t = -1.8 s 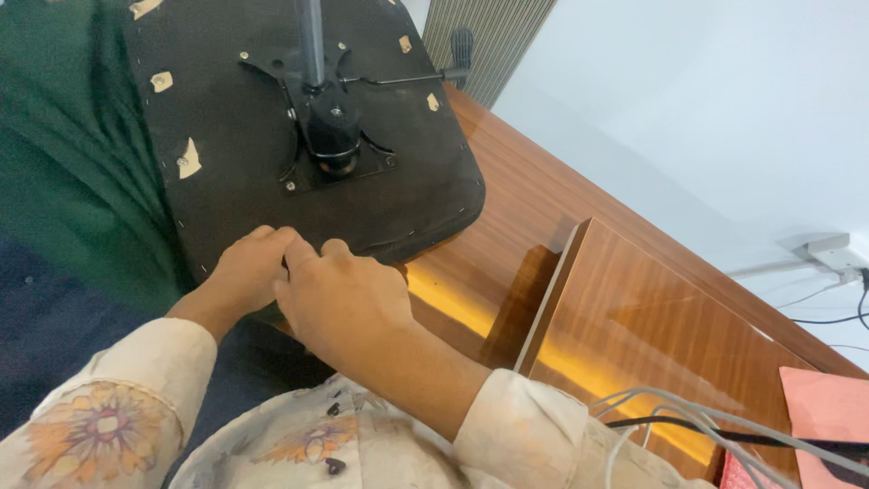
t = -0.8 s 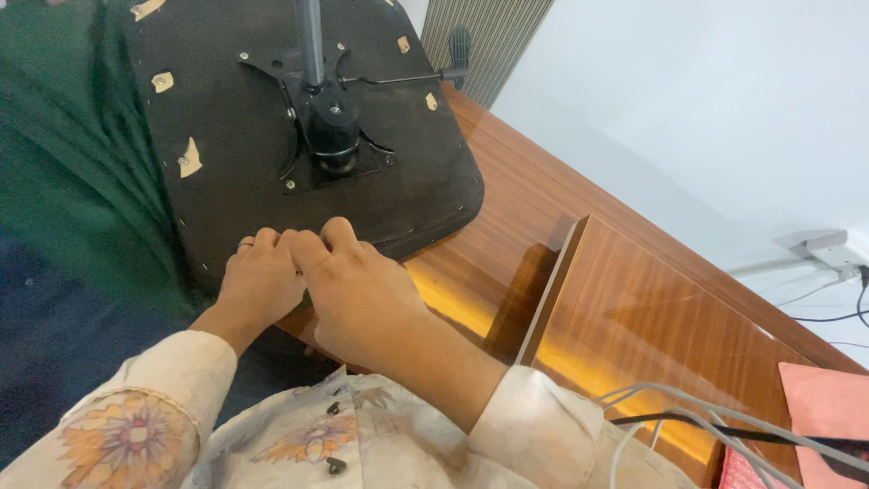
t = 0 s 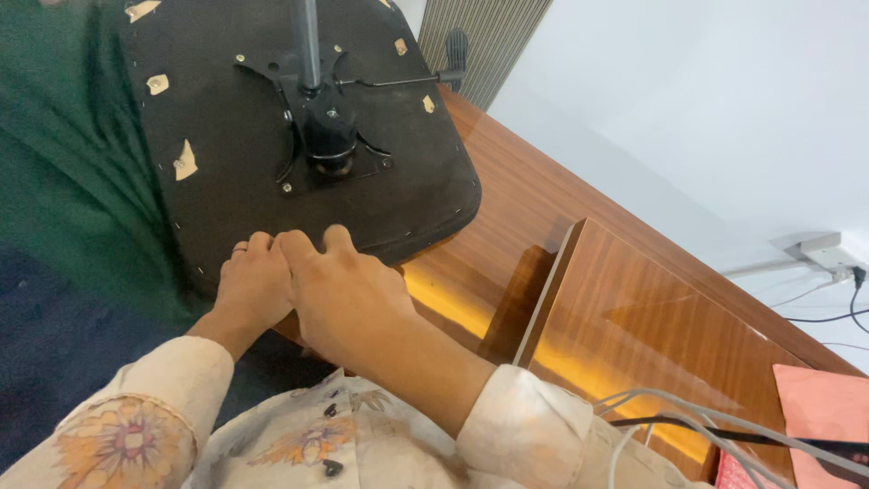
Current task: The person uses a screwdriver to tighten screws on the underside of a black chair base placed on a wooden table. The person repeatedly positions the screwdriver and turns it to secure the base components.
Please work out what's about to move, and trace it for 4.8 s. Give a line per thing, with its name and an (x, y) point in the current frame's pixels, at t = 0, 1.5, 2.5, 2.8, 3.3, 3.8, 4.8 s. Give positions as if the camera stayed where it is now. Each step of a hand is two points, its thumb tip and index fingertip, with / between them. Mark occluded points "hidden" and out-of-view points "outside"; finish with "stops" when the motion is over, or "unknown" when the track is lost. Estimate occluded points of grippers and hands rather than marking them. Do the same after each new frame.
left hand: (302, 278)/(285, 257) (344, 411)/(331, 405) (349, 419)/(337, 411) (329, 390)/(323, 391) (290, 269)/(295, 225) (289, 281)/(299, 243) (279, 264)/(280, 252)
right hand: (307, 310)/(296, 258) (333, 271)/(320, 230) (301, 247)/(323, 228) (314, 243)/(330, 214) (308, 247)/(329, 230) (310, 268)/(336, 261) (356, 327)/(348, 292)

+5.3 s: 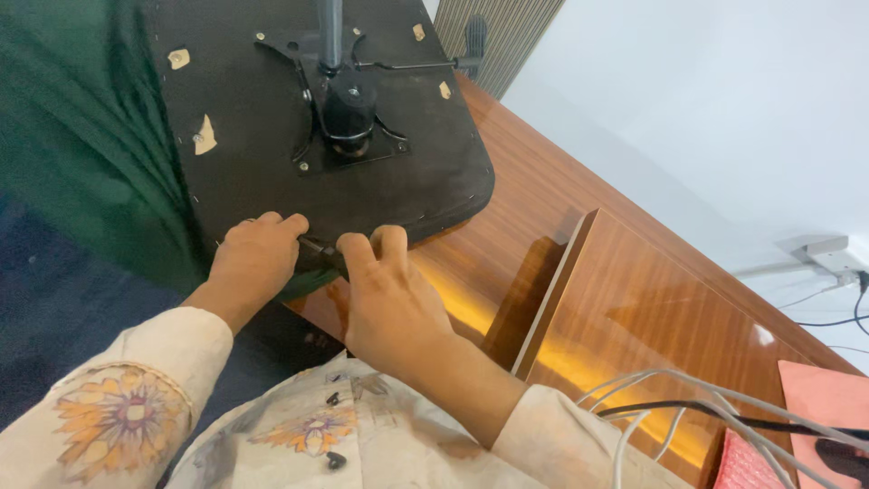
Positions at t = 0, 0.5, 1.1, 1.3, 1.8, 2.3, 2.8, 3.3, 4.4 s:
black-handled screwdriver: (334, 254) (332, 250) (307, 247) hidden hidden hidden hidden hidden hidden
left hand: (291, 241)/(295, 232) (289, 245)/(296, 236) (287, 244)/(294, 236) (288, 244)/(293, 237) (287, 249)/(294, 232) (283, 252)/(297, 235) (281, 253)/(294, 234) (277, 257)/(294, 232) (283, 252)/(295, 236)
right hand: (352, 301)/(347, 253) (360, 291)/(350, 254) (313, 278)/(336, 267) (331, 309)/(311, 258) (311, 280)/(299, 231) (314, 246)/(330, 232) (323, 269)/(315, 240) (334, 282)/(309, 232) (328, 284)/(322, 232)

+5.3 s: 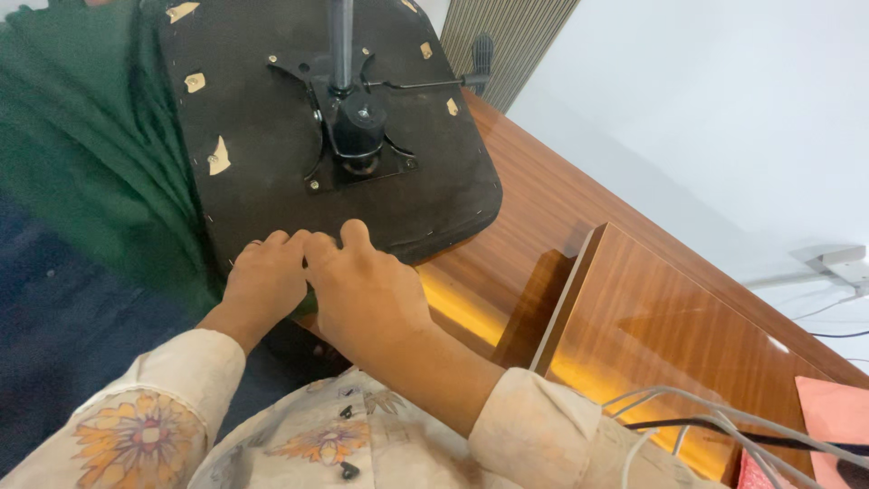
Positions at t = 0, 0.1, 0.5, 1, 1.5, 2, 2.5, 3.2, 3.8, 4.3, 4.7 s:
right hand: (321, 292)/(319, 260) (315, 272)/(327, 258) (350, 286)/(329, 244) (346, 299)/(331, 250) (336, 268)/(333, 238) (324, 253)/(346, 240) (311, 272)/(313, 246) (312, 268)/(316, 245) (339, 275)/(336, 237) (317, 261)/(330, 239) (353, 280)/(328, 240)

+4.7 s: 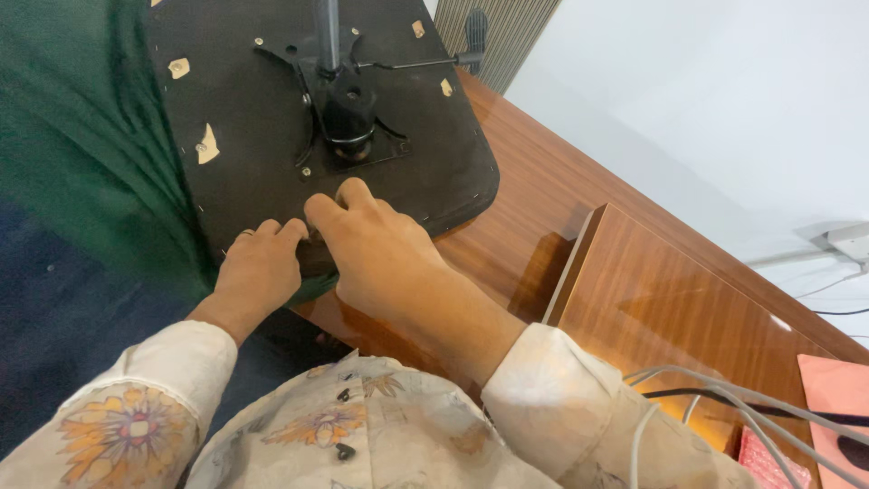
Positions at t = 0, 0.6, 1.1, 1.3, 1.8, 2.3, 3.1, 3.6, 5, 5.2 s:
right hand: (348, 267)/(320, 226) (333, 289)/(322, 242) (344, 263)/(323, 232) (341, 255)/(340, 235) (314, 268)/(322, 246) (312, 265)/(318, 235) (343, 268)/(325, 223) (326, 263)/(320, 232) (320, 290)/(277, 244) (284, 255)/(280, 234)

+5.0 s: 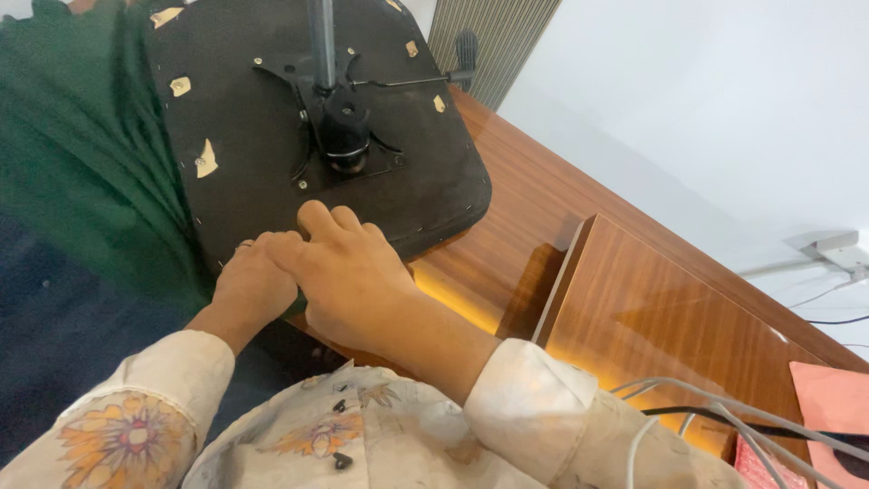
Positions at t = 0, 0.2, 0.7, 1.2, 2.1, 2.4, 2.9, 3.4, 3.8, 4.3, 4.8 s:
right hand: (317, 297)/(275, 252) (282, 263)/(277, 243) (308, 267)/(300, 250) (314, 274)/(313, 246) (331, 266)/(307, 216) (309, 285)/(303, 255) (327, 285)/(311, 242) (347, 258)/(333, 231) (345, 272)/(332, 232) (315, 288)/(300, 258) (315, 266)/(313, 244)

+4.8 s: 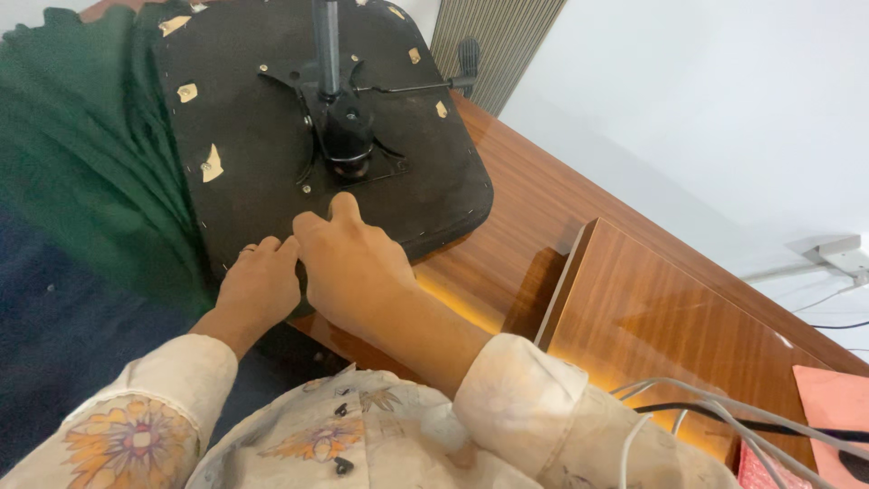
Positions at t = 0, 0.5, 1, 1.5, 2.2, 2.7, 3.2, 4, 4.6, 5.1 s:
black-handled screwdriver: hidden hidden hidden hidden (308, 255) (357, 253) (381, 246) (382, 283) (401, 267) (472, 196)
black office chair seat with metal post: (339, 130) (339, 130) (339, 130) (339, 130) (339, 130) (339, 130) (339, 130) (353, 133) (329, 133) (294, 129)
left hand: (285, 269)/(296, 249) (284, 273)/(299, 246) (284, 274)/(296, 251) (304, 271)/(288, 256) (284, 295)/(286, 254) (291, 273)/(295, 273) (255, 266)/(251, 265) (246, 249)/(224, 260) (198, 245)/(154, 233) (159, 239)/(119, 246)
right hand: (319, 269)/(317, 247) (311, 249)/(325, 233) (318, 255)/(340, 233) (312, 289)/(286, 251) (314, 266)/(338, 245) (380, 249)/(399, 241) (409, 257)/(421, 250) (393, 326)/(397, 314) (409, 312)/(415, 297) (447, 223)/(459, 210)

